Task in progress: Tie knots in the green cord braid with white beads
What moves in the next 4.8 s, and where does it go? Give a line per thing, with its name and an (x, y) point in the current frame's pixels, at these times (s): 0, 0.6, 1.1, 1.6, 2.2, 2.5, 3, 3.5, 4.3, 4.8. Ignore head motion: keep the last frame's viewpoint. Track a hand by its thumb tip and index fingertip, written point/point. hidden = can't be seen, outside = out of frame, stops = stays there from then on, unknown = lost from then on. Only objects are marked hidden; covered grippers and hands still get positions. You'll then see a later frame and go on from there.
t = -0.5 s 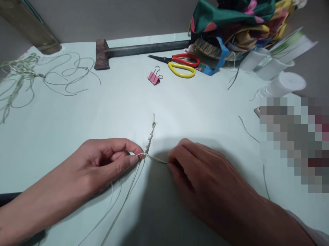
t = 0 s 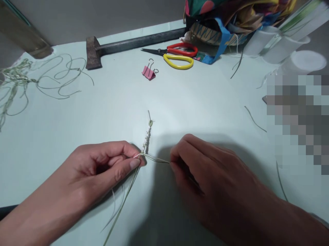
green cord braid with white beads: (147, 143) (146, 142) (145, 142) (144, 143) (145, 142) (144, 145) (146, 144) (141, 146) (142, 149) (148, 150)
left hand: (135, 158)/(135, 169) (141, 157)/(136, 176) (152, 165)/(134, 179) (147, 164)/(136, 178) (146, 168)/(136, 179) (146, 159)/(134, 176) (148, 150)/(141, 166) (150, 151)/(141, 168) (91, 212)/(100, 217) unknown
right hand: (185, 159)/(181, 180) (181, 171)/(163, 182) (134, 213)/(121, 211) (155, 194)/(142, 205) (131, 201)/(134, 191) (140, 185)/(139, 195) (134, 194)/(132, 189) (147, 174)/(147, 173) (133, 176)/(141, 159) (134, 170)/(146, 150)

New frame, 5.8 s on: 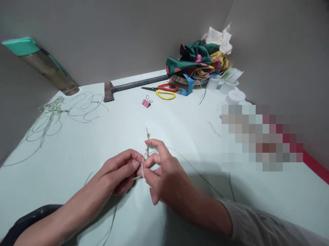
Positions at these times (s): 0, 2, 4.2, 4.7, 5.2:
green cord braid with white beads: (147, 150) (149, 146) (146, 147) (146, 145) (145, 144)
left hand: (144, 161)/(142, 169) (141, 173)/(139, 177) unknown
right hand: (141, 172)/(140, 146) (143, 181)/(135, 158) (151, 181)/(148, 193) (152, 164)/(134, 171) (147, 161)/(140, 172)

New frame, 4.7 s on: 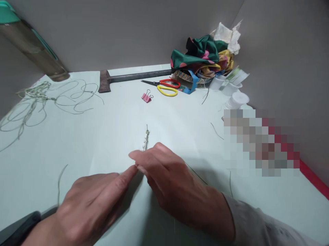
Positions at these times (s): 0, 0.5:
left hand: (114, 191)/(130, 178) (115, 190)/(141, 172)
right hand: (152, 165)/(132, 172) (146, 162)/(139, 173)

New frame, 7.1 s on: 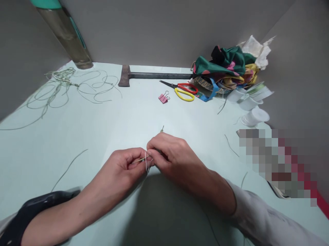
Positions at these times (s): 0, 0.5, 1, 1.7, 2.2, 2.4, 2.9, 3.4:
green cord braid with white beads: (151, 154) (159, 136) (155, 157) (152, 157) (153, 159) (152, 158) (156, 156) (161, 135)
left hand: (157, 161)/(142, 173) (154, 156)/(139, 174) (155, 155)/(144, 173) (153, 157)/(143, 173) (154, 157)/(140, 174) (153, 153)/(146, 159) (154, 155)/(145, 164) (156, 157)/(139, 168)
right hand: (152, 150)/(152, 160) (152, 152)/(154, 159) (149, 151)/(150, 163) (150, 143)/(145, 154) (152, 151)/(152, 166) (153, 151)/(152, 164) (150, 152)/(151, 161) (153, 151)/(145, 158)

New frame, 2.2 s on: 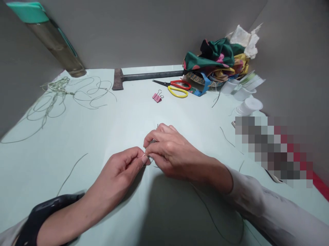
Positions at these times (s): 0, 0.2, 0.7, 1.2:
green cord braid with white beads: (151, 157) (150, 156) (153, 154) (156, 134)
left hand: (151, 155)/(140, 172) (150, 152)/(144, 157) (150, 153)/(143, 163) (152, 155)/(138, 166)
right hand: (149, 150)/(151, 163) (150, 149)/(150, 162) (147, 150)/(149, 159) (149, 149)/(142, 157)

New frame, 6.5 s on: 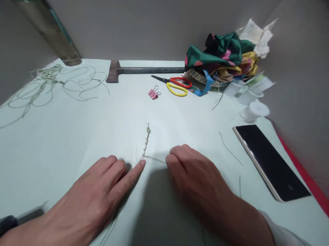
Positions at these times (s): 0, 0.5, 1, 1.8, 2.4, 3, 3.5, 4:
right hand: (182, 164)/(168, 173) (175, 174)/(164, 189) (181, 171)/(169, 181) (171, 172)/(167, 179) (170, 185)/(170, 188) (166, 174)/(163, 177) (169, 176)/(170, 191) (182, 161)/(172, 164)

